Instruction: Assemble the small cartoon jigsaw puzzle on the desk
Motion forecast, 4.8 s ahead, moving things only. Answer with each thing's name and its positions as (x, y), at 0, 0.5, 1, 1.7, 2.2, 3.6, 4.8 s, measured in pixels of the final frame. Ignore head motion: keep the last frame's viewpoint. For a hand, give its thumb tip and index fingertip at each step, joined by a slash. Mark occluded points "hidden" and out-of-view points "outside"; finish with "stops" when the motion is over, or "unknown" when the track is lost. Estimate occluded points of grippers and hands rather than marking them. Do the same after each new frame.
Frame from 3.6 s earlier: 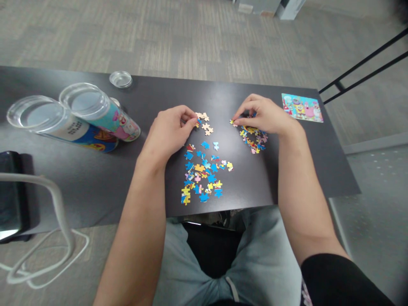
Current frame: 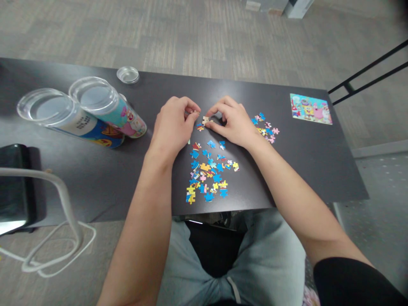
pile of pink, blue and yellow puzzle pieces: (265, 128) (265, 128) (265, 128) (265, 128) (265, 128) (265, 128) (254, 119)
blue puzzle piece with tan back: (205, 122) (205, 135) (203, 141) (203, 141) (203, 141) hidden hidden
blue puzzle piece with tan back: (194, 111) (192, 109) (195, 110) (191, 111) (188, 118) hidden hidden
left hand: (195, 116)/(198, 115) (194, 114)/(196, 112) (195, 117)/(200, 113) (191, 118)/(195, 108) (179, 114)/(186, 109) (187, 114)/(191, 115) (192, 128)/(193, 124)
right hand: (204, 124)/(204, 119) (208, 136)/(208, 135) (206, 127)/(207, 122) (216, 123)/(216, 122) (226, 119)/(229, 120) (188, 152)/(194, 121) (237, 119)/(249, 104)

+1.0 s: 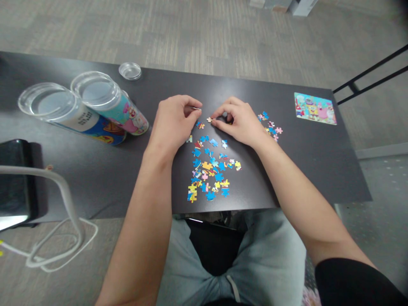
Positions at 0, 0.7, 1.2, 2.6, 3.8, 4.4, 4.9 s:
pile of blue and yellow puzzle pieces: (210, 172) (210, 172) (210, 172) (210, 172) (210, 172) (213, 173) (199, 175)
pile of pink, blue and yellow puzzle pieces: (270, 127) (270, 127) (270, 127) (270, 127) (258, 118) (266, 120) (266, 120)
blue puzzle piece with tan back: (197, 108) (193, 109) (191, 116) hidden hidden hidden hidden
left hand: (198, 115)/(202, 111) (193, 115)/(198, 105) (181, 111)/(189, 106) (190, 111)/(193, 112) (195, 126)/(195, 122) (222, 193)/(202, 129) (175, 148)/(186, 130)
right hand: (209, 125)/(209, 120) (219, 122)/(218, 121) (229, 118)/(232, 119) (191, 150)/(196, 119) (240, 118)/(252, 102) (227, 181)/(239, 130) (187, 188)/(202, 131)

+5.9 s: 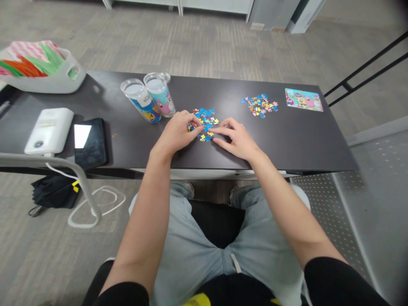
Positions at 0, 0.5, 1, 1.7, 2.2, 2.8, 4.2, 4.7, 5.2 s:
blue puzzle piece: (210, 133) (228, 138) (230, 127) hidden hidden hidden hidden (231, 126) (231, 126)
yellow corner puzzle piece: hidden (212, 133) (212, 133) (220, 140) (219, 141) (218, 142) (218, 139) (231, 138) (233, 140)
yellow edge puzzle piece: hidden hidden hidden (204, 137) (209, 139) (214, 141) (213, 142) (225, 138) (227, 140)
yellow puzzle piece with blue tip: hidden hidden hidden hidden hidden hidden hidden (190, 137) (198, 144)
left hand: (201, 129)/(201, 129) (204, 133)/(202, 131) (209, 135)/(209, 132) (201, 142)/(200, 134) (210, 145)/(205, 141) (214, 146)/(211, 142) (210, 140)/(205, 139) (189, 139)/(184, 135) (199, 147)/(192, 146)
right hand: (213, 142)/(205, 134) (230, 141)/(224, 136) (229, 131)/(229, 127) (222, 144)/(221, 142) (217, 145)/(216, 142) (218, 146)/(219, 145) (217, 145)/(218, 141) (232, 142)/(233, 138) (234, 144)/(235, 140)

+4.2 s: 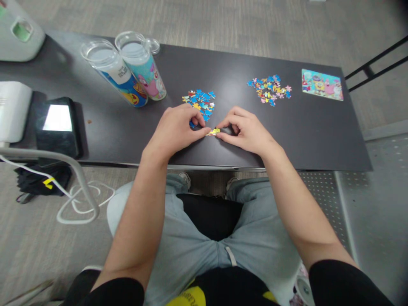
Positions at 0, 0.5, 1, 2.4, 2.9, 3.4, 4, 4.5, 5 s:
blue puzzle piece: hidden (233, 114) (233, 114) (233, 114) (233, 114) (233, 114) (233, 114) (233, 114) (223, 110)
yellow corner puzzle piece: (217, 131) (233, 129) (236, 132) hidden (239, 134) stops
yellow edge puzzle piece: (211, 133) (226, 130) (229, 132) stops
yellow puzzle piece with blue tip: hidden (184, 127) (193, 135) stops
yellow puzzle piece: hidden hidden hidden (207, 123) (227, 120) (234, 125) (234, 125) (239, 128) (239, 128)
left hand: (208, 131)/(202, 130) (182, 129)/(177, 124) (194, 140)/(185, 138) (208, 127)/(205, 126) (224, 134)/(220, 124) (226, 137)/(223, 132) (206, 110)/(197, 111) (179, 120)/(173, 118) (180, 126)/(180, 123)
right hand: (216, 137)/(217, 132) (233, 135)/(235, 130) (236, 137)/(237, 132) (215, 132)/(217, 122) (224, 121)/(224, 120) (231, 125)/(231, 125) (234, 127)/(233, 124) (238, 126)/(239, 122) (227, 118)/(219, 109)

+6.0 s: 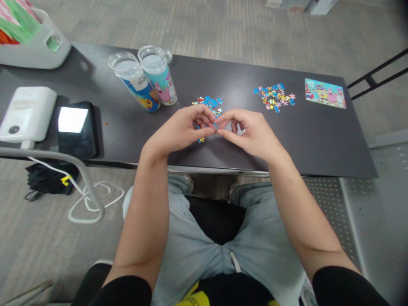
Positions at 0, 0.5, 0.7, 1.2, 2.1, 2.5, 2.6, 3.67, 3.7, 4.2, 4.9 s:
blue puzzle piece: (229, 113) (229, 113) (229, 113) (229, 113) (228, 115) (235, 118) (237, 119) (245, 119) stops
blue and yellow puzzle piece: (215, 127) (255, 117) (253, 119) (248, 124) (245, 127) stops
left hand: (222, 134)/(213, 127) (226, 131)/(219, 133) (241, 138)/(225, 137) (244, 143)/(230, 141) (223, 118)/(225, 116) (228, 123)/(233, 119) (229, 123)/(234, 119) (238, 141)/(244, 144) (238, 141)/(244, 145) (236, 138)/(242, 142) (209, 106)/(210, 104)
right hand: (217, 133)/(215, 129) (250, 121)/(246, 116) (249, 124)/(248, 118) (242, 127)/(243, 124) (242, 127)/(241, 121) (242, 123)/(239, 116) (241, 122)/(238, 117) (242, 122)/(244, 118) (242, 122)/(244, 120) (239, 125)/(243, 122) (238, 121)/(244, 119)

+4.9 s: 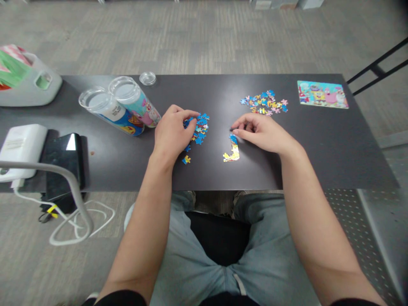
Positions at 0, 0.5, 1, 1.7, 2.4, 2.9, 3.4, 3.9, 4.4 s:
blue puzzle piece: hidden hidden (203, 120) (206, 121) (216, 129) (232, 126) (231, 130) (232, 131) (234, 132)
left hand: (197, 122)/(198, 120) (189, 124)/(191, 119) (198, 126)/(201, 122) (201, 127)/(205, 123) (213, 128)/(217, 125) (225, 126)/(220, 122) (204, 111)/(194, 116) (196, 107)/(182, 114) (188, 122)/(184, 122)
right hand: (227, 136)/(233, 133) (229, 135)/(232, 134) (228, 135)/(233, 134) (230, 134)/(232, 134) (229, 130)/(232, 130) (227, 131)/(233, 126) (226, 133)/(231, 130) (231, 131)/(233, 130) (237, 162)/(230, 138)

